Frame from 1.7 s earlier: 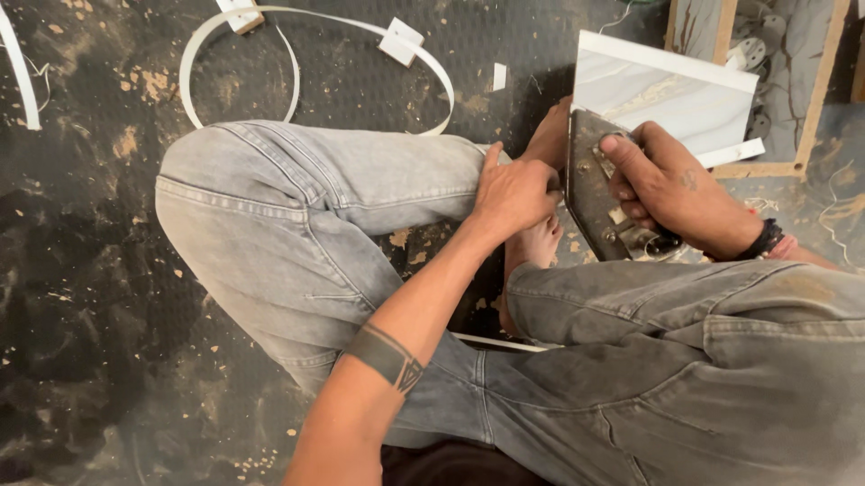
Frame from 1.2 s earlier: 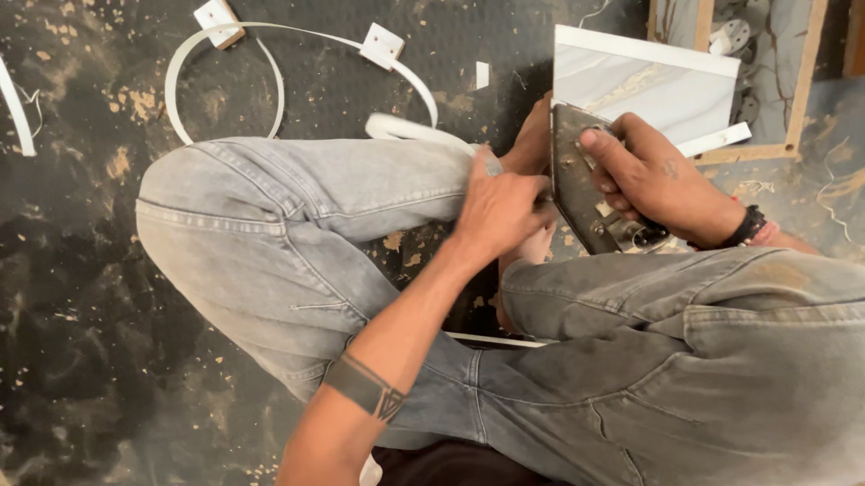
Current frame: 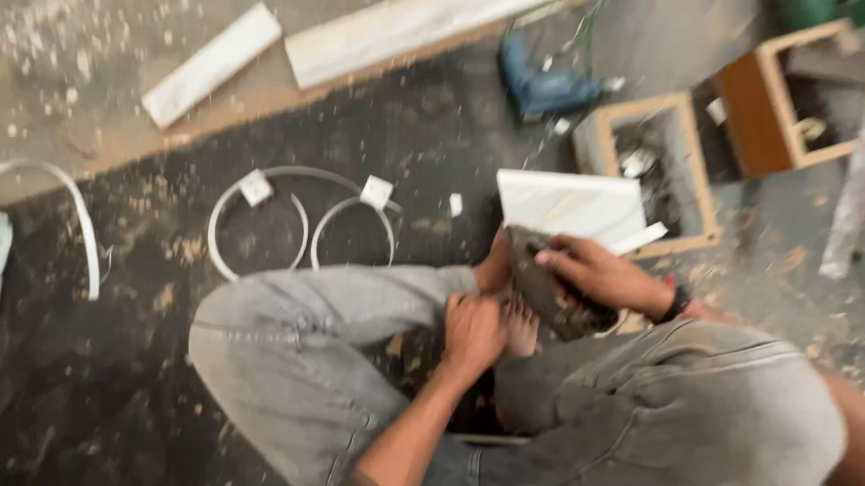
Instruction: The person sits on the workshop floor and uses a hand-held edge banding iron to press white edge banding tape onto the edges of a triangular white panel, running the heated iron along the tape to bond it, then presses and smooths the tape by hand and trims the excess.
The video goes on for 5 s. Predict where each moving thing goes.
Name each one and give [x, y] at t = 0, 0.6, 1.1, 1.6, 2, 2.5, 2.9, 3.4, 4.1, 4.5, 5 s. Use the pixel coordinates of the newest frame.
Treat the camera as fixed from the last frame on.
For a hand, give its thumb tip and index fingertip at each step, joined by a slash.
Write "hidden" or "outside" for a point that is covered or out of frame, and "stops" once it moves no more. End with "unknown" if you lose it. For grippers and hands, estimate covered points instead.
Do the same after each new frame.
metal iron with black handle: [554, 286] [574, 284] [616, 244] [594, 255] [580, 263] [585, 257] [587, 259] [584, 256] [586, 251] [589, 251] [681, 246]
white tapered triangular panel: [570, 212] [569, 216] [560, 224] [562, 221] [562, 222] [536, 219] [529, 217] [527, 217] [541, 219] [531, 216] [553, 232]
left hand: [499, 321]/[494, 319] [522, 303]/[520, 307] [529, 304]/[525, 307] [498, 261]/[506, 254] [514, 228]/[515, 234] [480, 232]/[480, 236] [459, 227]/[466, 240] [470, 231]/[470, 235] [482, 230]/[486, 234] [473, 228]/[472, 234] [484, 228]/[466, 214]
right hand: [541, 257]/[544, 258] [570, 263]/[571, 267] [610, 290]/[611, 251] [594, 312]/[588, 270] [563, 323]/[562, 283] [525, 327]/[537, 289] [501, 314]/[522, 289] [530, 308]/[538, 291] [538, 318]/[546, 288] [530, 298]/[540, 283] [631, 284]/[641, 261]

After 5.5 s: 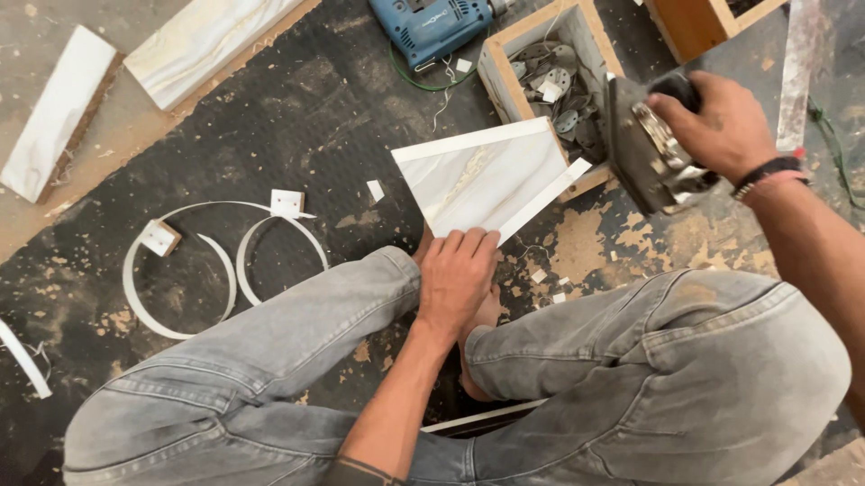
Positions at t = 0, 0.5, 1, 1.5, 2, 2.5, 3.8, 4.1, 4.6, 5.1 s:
metal iron with black handle: [655, 146] [659, 124] stops
white tapered triangular panel: [484, 182] [471, 188] [473, 187] [472, 193] [473, 193] [471, 188] [469, 184] [481, 174] [484, 170] [478, 165]
left hand: [498, 258]/[495, 236] [494, 267]/[491, 246] [490, 274]/[492, 250] [556, 247]/[547, 190] [460, 311]/[471, 262] [452, 307]/[470, 260] [460, 293]/[478, 253] [461, 282]/[483, 244] [470, 274]/[491, 237] [486, 230]/[490, 215]
right hand: [649, 103]/[673, 104] [514, 145]/[521, 97] [473, 187]/[463, 132] [522, 125]/[533, 77] [503, 140]/[511, 95] [471, 194]/[460, 142] [479, 174]/[479, 124] [542, 116]/[560, 79] [563, 167]/[565, 171] [559, 148]/[559, 149]

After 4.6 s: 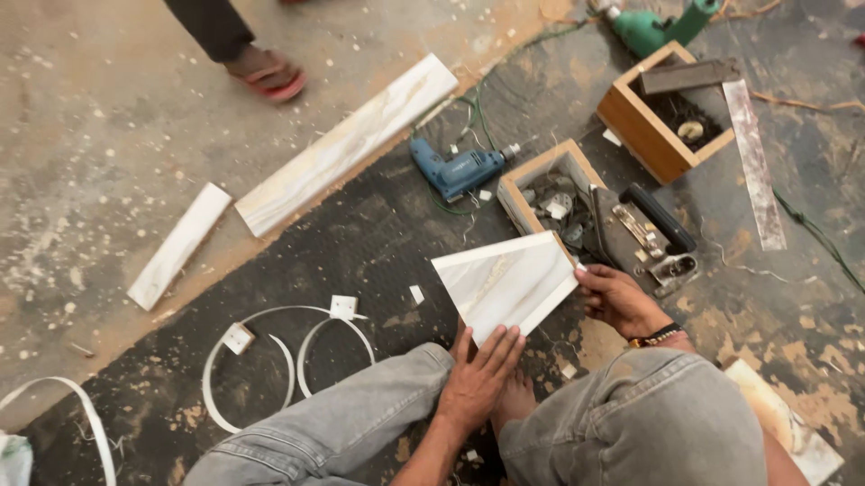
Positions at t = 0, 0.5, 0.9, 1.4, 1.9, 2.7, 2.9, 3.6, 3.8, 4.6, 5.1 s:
white tapered triangular panel: [507, 281] [504, 273] [505, 274] [509, 276] [492, 284] [502, 281] [497, 280] [504, 284] [504, 279] [511, 295] [500, 302]
left hand: [504, 376]/[520, 339] [517, 333]/[519, 319] [522, 336]/[520, 320] [518, 346]/[520, 324] [525, 337]/[533, 316] [504, 362]/[514, 334] [499, 358]/[515, 331] [507, 363]/[492, 338] [465, 313]/[466, 302] [388, 303]/[384, 295] [355, 297]/[349, 285]
right hand: [579, 275]/[582, 278] [575, 259]/[577, 260] [570, 270]/[582, 262] [583, 264]/[590, 255] [504, 265]/[499, 226] [510, 326]/[495, 287] [541, 303]/[529, 260] [568, 286]/[576, 261] [573, 278]/[573, 260] [581, 279]/[582, 261] [575, 288]/[575, 269]

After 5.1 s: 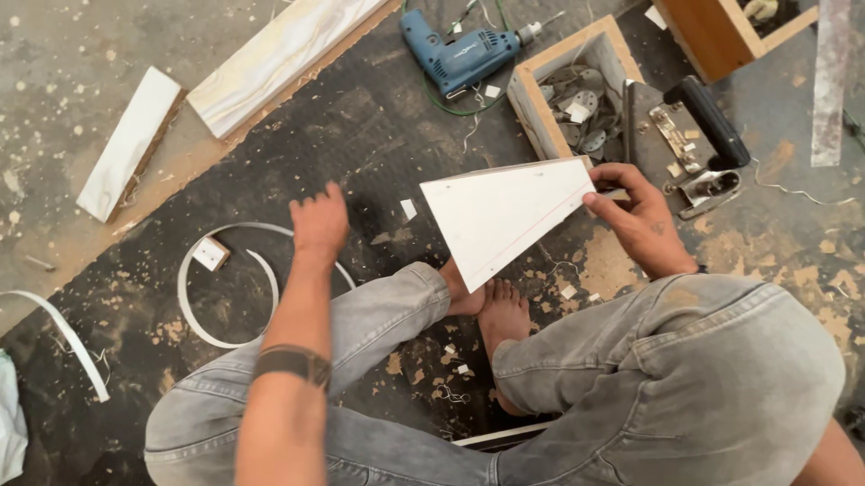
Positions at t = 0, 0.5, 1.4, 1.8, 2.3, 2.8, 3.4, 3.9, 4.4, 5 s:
metal iron with black handle: [681, 146] [681, 146] [681, 146] [681, 146] [681, 146] [681, 146] [681, 146] [682, 144] [686, 124] [665, 146]
white tapered triangular panel: [500, 213] [505, 211] [504, 197] [494, 201] [498, 214] [516, 220] [520, 220] [522, 216] [521, 217] [517, 223]
coiled white edge banding tape: [250, 281] [267, 276] [317, 263] [294, 263] [286, 222] [294, 217] [291, 219] [284, 220] stops
left hand: [336, 204]/[330, 191] [455, 188]/[443, 158] [509, 248]/[531, 204] [540, 247]/[555, 199] [411, 186]/[418, 167] [535, 188]/[538, 165] [533, 185]/[540, 165] [541, 180]/[548, 161] [545, 181]/[554, 162] [544, 180]/[556, 160]
right hand: [587, 199]/[589, 176] [563, 209]/[584, 171] [574, 262]/[565, 255] [560, 220]/[552, 214] [581, 167]/[590, 169] [588, 168]/[586, 154] [622, 152]/[624, 138] [691, 108]/[701, 119] [692, 117]/[721, 98] [657, 167]/[684, 133]

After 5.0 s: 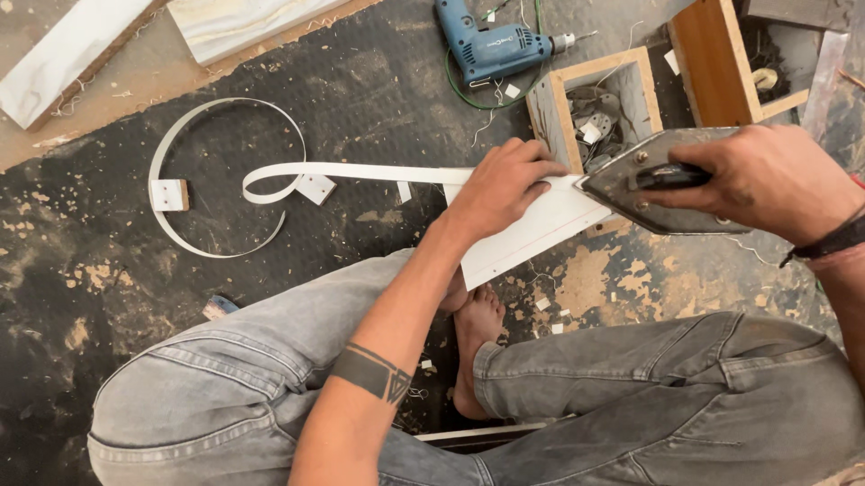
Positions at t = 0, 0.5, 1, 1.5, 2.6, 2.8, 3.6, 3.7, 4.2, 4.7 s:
metal iron with black handle: [669, 182] [620, 174] [576, 175] [536, 179] [527, 175] [526, 176] [525, 173] stops
white tapered triangular panel: [520, 227] [508, 225] [498, 224] stops
coiled white edge banding tape: [274, 178] [266, 181] [259, 181] [254, 182] [252, 200] [251, 201] [248, 202] [250, 204] [249, 197] [207, 203]
left hand: [548, 190]/[564, 173] [494, 186]/[501, 169] [460, 184]/[462, 170] [435, 171]/[435, 161] [445, 163]/[444, 155] [444, 164]/[441, 157] [438, 166]/[438, 164] [436, 168]/[435, 165] [419, 182]/[418, 168] [426, 186]/[433, 173]
right hand: [656, 200]/[685, 174] [602, 193]/[631, 162] [554, 184]/[586, 159] [508, 183]/[544, 159] [500, 175]/[536, 148] [498, 173]/[537, 148] [496, 171]/[537, 146] [495, 171]/[536, 146] [491, 172]/[532, 147] [489, 174]/[532, 151]

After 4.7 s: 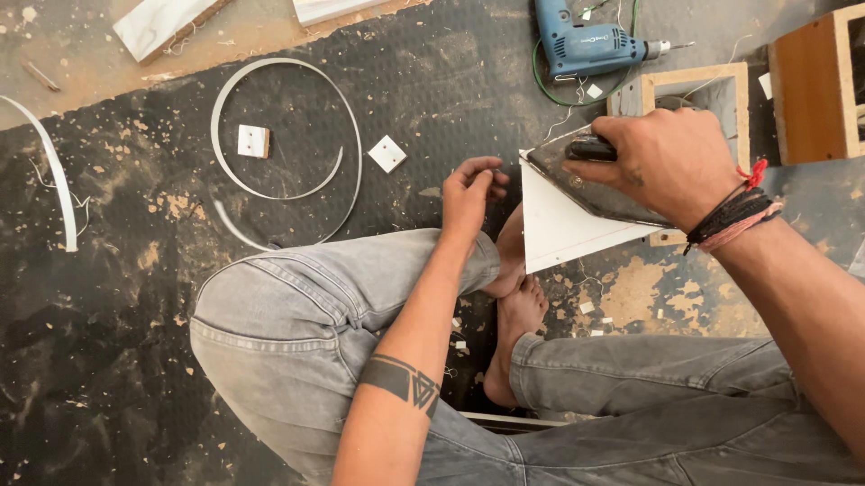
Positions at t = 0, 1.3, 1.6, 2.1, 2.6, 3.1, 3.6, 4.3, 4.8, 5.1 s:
metal iron with black handle: [601, 171] [601, 172] [599, 171] [599, 170] [601, 167] [600, 166] [658, 178] [737, 219] [754, 214] [754, 214]
white tapered triangular panel: [568, 219] [567, 220] [568, 220] [567, 219] [570, 219] [568, 219] [577, 211] [607, 210] [597, 210] [592, 215]
left hand: [490, 174]/[500, 163] [506, 170]/[518, 147] [509, 166]/[517, 146] [506, 164]/[516, 147] [499, 162]/[511, 145] [497, 159]/[509, 144] [518, 159]/[522, 146] [551, 180]/[561, 162] [551, 178]/[561, 166] [622, 153]/[610, 149]
right hand: [568, 166]/[616, 150] [574, 170]/[616, 156] [572, 171]/[616, 154] [571, 167]/[612, 152] [566, 167]/[609, 152] [565, 166]/[607, 150] [643, 176]/[675, 158] [729, 182]/[763, 179] [662, 197]/[664, 185] [660, 199]/[666, 191]

